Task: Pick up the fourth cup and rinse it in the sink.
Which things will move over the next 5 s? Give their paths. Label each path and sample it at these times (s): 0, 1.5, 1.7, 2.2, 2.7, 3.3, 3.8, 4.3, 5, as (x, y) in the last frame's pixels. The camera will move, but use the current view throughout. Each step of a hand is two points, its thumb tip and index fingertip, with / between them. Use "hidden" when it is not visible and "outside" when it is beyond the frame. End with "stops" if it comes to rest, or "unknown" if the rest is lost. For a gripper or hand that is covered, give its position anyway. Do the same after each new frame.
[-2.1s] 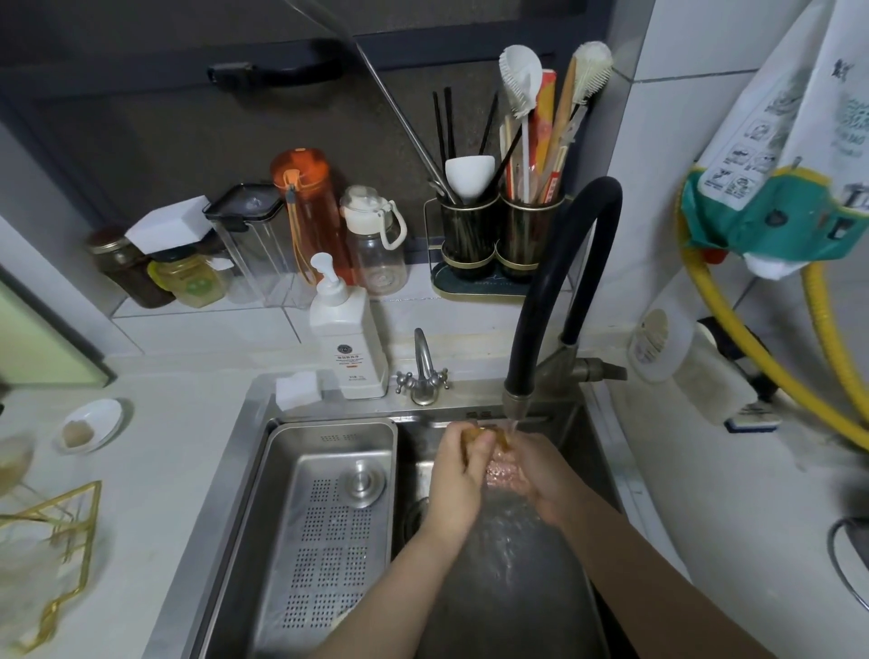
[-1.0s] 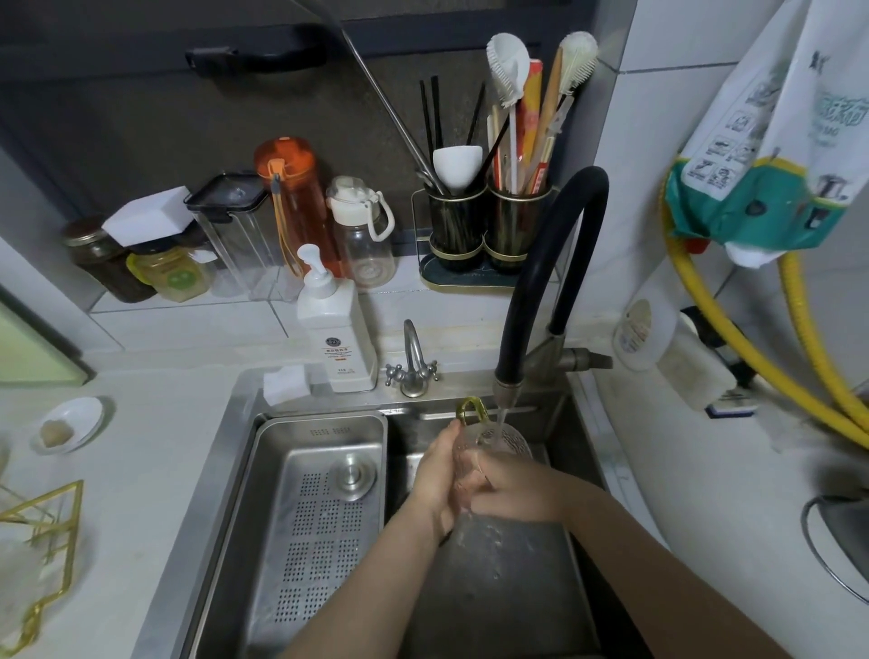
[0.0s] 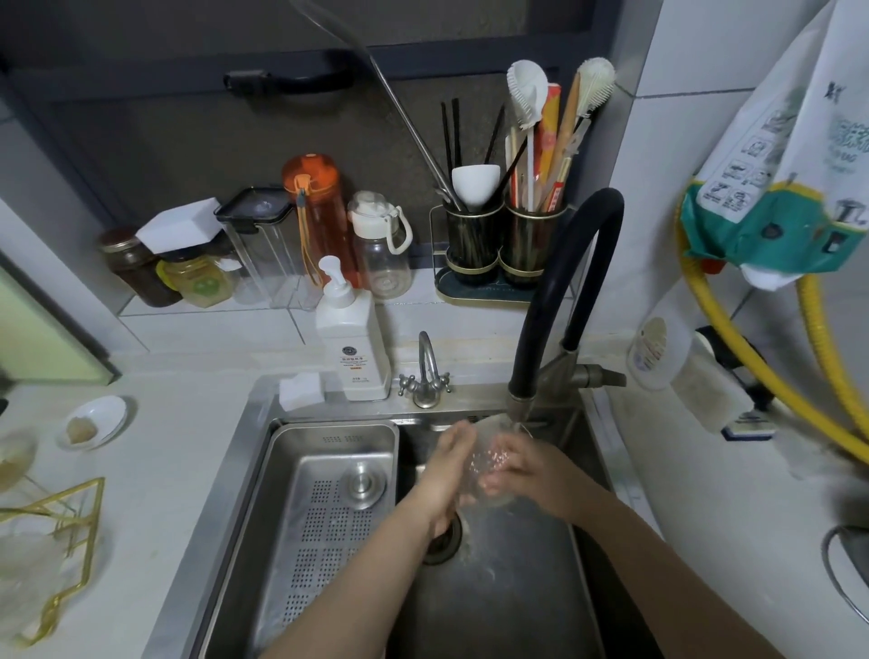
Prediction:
textured glass cup with gold handle: (494, 459) (506, 475) (511, 481) (503, 458) (510, 459) (512, 468) (503, 465) (523, 469) (524, 475)
left hand: (470, 421)/(479, 425) (486, 436)/(494, 448) (508, 471)/(495, 477) (449, 445)/(453, 451) (484, 466)/(481, 428) (498, 446)/(482, 422) (499, 471)/(482, 426) (506, 418)/(498, 427) (482, 447)/(474, 459)
right hand: (487, 480)/(483, 458) (498, 456)/(496, 481) (502, 445)/(490, 462) (497, 481)/(504, 419) (491, 482)/(509, 421) (509, 472)/(512, 437) (510, 448)/(514, 426) (530, 443)/(520, 463) (529, 529)/(536, 432)

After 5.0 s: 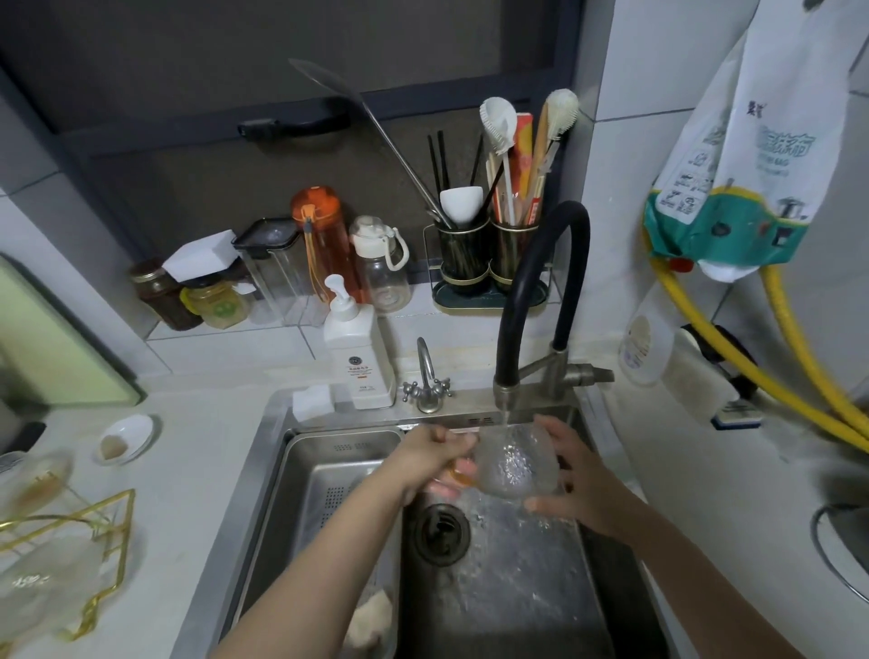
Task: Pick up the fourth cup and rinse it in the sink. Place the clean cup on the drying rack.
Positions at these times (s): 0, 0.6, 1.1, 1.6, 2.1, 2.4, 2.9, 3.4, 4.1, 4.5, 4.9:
textured glass cup with gold handle: (515, 461) (515, 442) (513, 431) (498, 462) (475, 518) (470, 543) (468, 563) (380, 571) outside outside outside
gold wire cup drying rack: (61, 564) (61, 564) (61, 564) (61, 564) (61, 564) (61, 564) (61, 564) (61, 564) (61, 564) (61, 564) (86, 542)
left hand: (476, 437)/(470, 450) (475, 456)/(476, 452) (470, 445)/(473, 440) (449, 463)/(456, 464) (463, 533)/(452, 496) (446, 539)/(451, 530) (436, 567)/(449, 561) (372, 607)/(344, 543) outside outside outside
right hand: (520, 508)/(523, 421) (585, 409)/(599, 372) (574, 400)/(586, 378) (507, 478)/(513, 433) (476, 491)/(500, 464) (458, 530)/(480, 503) (456, 542)/(487, 520) (379, 579)/(398, 525) outside/(13, 550) outside outside

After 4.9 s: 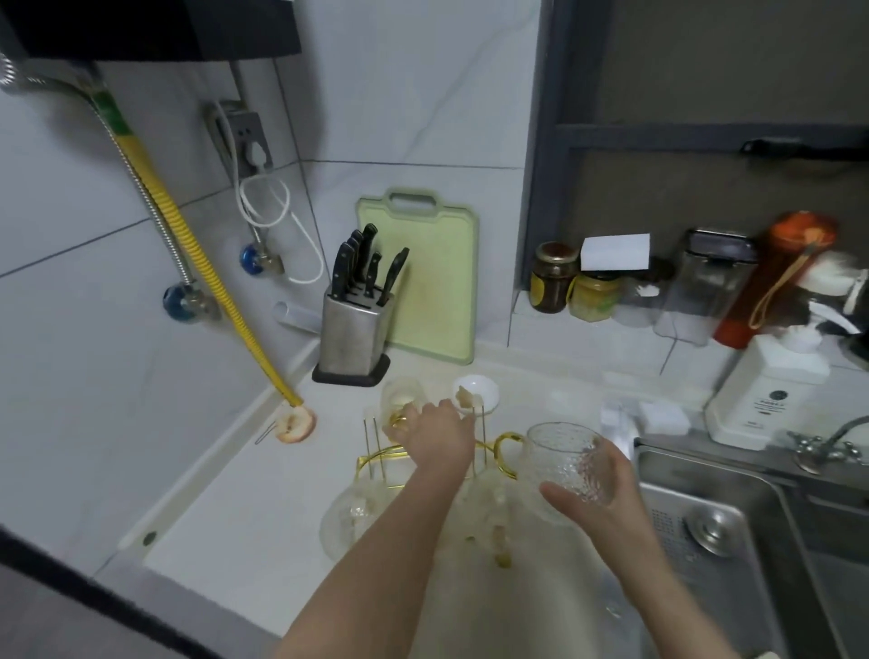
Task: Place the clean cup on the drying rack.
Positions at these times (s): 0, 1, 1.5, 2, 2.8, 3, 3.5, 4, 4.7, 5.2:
textured glass cup with gold handle: (563, 469) (500, 465) (461, 427) (405, 456) (375, 460) (363, 474) (350, 486) (357, 482) stops
textured glass cup with gold handle: (402, 404) (402, 404) (402, 404) (402, 404) (402, 404) (402, 404) (402, 404) (402, 404) (402, 396) (437, 419)
gold wire cup drying rack: (424, 473) (403, 516) (368, 533) (337, 523) (356, 526) (359, 532) (358, 533) (348, 541) (338, 548) (330, 531)
left hand: (466, 413)/(448, 415) (412, 457)/(355, 414) (356, 478)/(333, 413) (290, 478)/(314, 409) (312, 445)/(306, 407) (311, 441)/(308, 409) (308, 435)/(310, 403) (310, 430)/(310, 401) (324, 408)/(326, 398) (332, 401)/(314, 387)
right hand: (535, 489)/(585, 432) (494, 495)/(517, 423) (448, 461)/(476, 386) (369, 484)/(401, 413) (341, 490)/(353, 421) (329, 499)/(346, 436) (313, 507)/(333, 449) (361, 437)/(374, 420) (378, 406)/(409, 367) (412, 427)/(446, 376)

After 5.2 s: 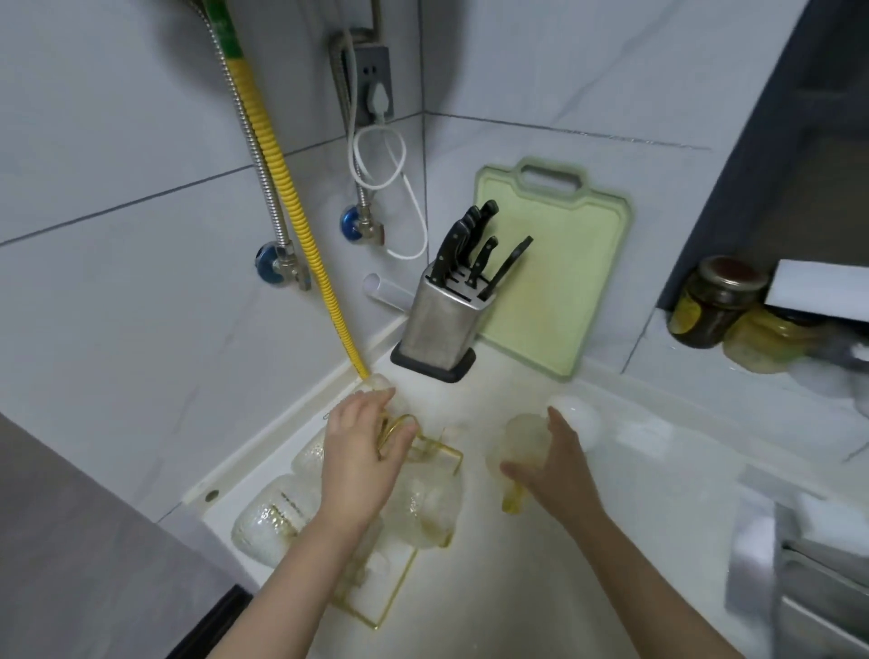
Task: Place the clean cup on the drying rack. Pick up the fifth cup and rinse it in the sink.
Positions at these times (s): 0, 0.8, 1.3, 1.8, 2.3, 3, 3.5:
textured glass cup with gold handle: (525, 450) outside outside hidden outside outside outside
gold wire cup drying rack: (380, 516) (388, 436) (388, 436) (388, 436) hidden hidden hidden
left hand: (416, 423)/(397, 394) outside unknown
right hand: (500, 462)/(550, 406) outside unknown

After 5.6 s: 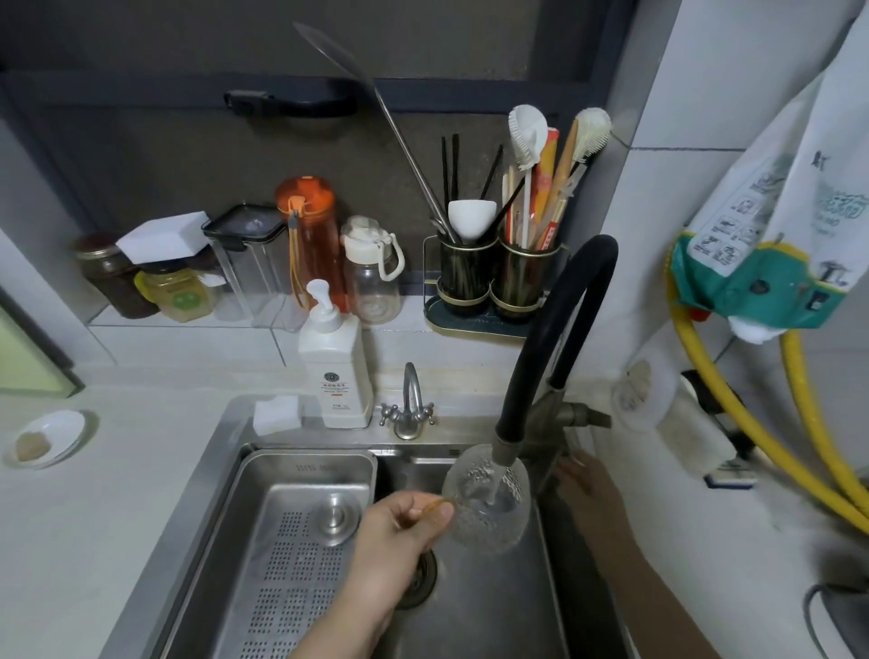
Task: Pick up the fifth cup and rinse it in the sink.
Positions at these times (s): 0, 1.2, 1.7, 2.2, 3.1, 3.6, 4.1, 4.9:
textured glass cup with gold handle: (486, 499) (480, 523) (479, 514) (475, 538) (488, 528) (480, 512) (493, 505) (475, 504)
left hand: (451, 510)/(451, 510) (456, 535)/(456, 484) (473, 536)/(470, 477) (455, 559)/(453, 506) (495, 539)/(485, 477) (452, 465)/(476, 482) (485, 474)/(487, 446) (485, 450)/(479, 441)
right hand: (562, 478)/(569, 449) (439, 556)/(473, 507) (448, 560)/(488, 504) (452, 582)/(493, 503) (505, 486)/(494, 504) (506, 491)/(496, 498) (490, 496)/(474, 500) (471, 475)/(451, 474)

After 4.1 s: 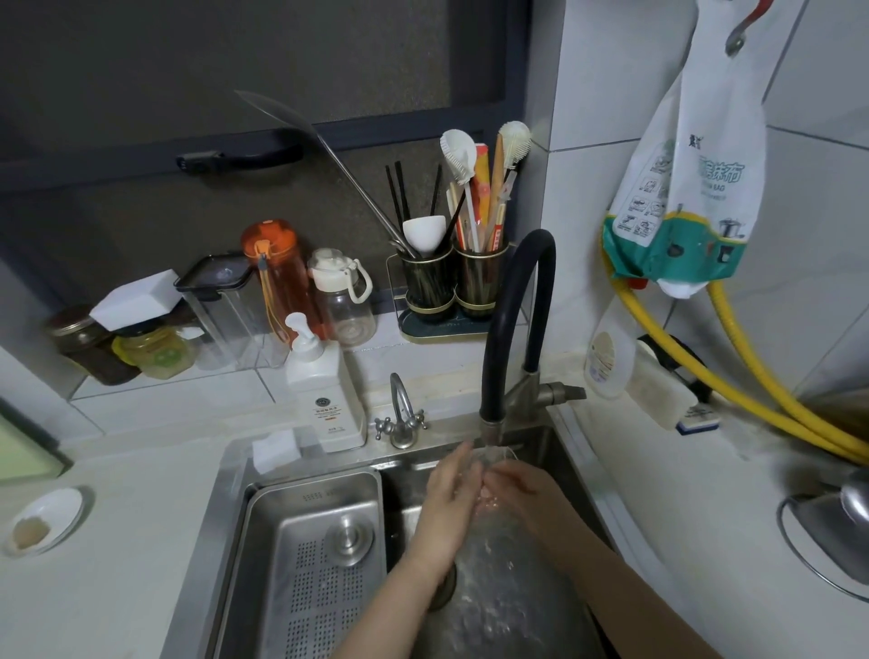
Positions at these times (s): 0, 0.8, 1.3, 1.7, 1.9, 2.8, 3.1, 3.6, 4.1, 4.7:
textured glass cup with gold handle: (490, 482) (475, 486) (474, 481) (470, 494) (472, 484) (473, 481) (481, 490) stops
left hand: (478, 456)/(476, 432) (475, 436)/(469, 430) (475, 455)/(467, 441) (460, 428)/(470, 449) (491, 498)/(472, 446) (467, 454)/(459, 436) (467, 453)/(476, 452) (496, 535)/(486, 470) (455, 480)/(458, 485) (465, 477)/(465, 486)
right hand: (486, 476)/(473, 482) (467, 461)/(449, 465) (466, 468)/(456, 479) (457, 470)/(437, 482) (474, 457)/(463, 463) (461, 474)/(445, 478) (470, 474)/(455, 483) (477, 456)/(463, 480) (443, 449)/(437, 500) (457, 436)/(444, 489)

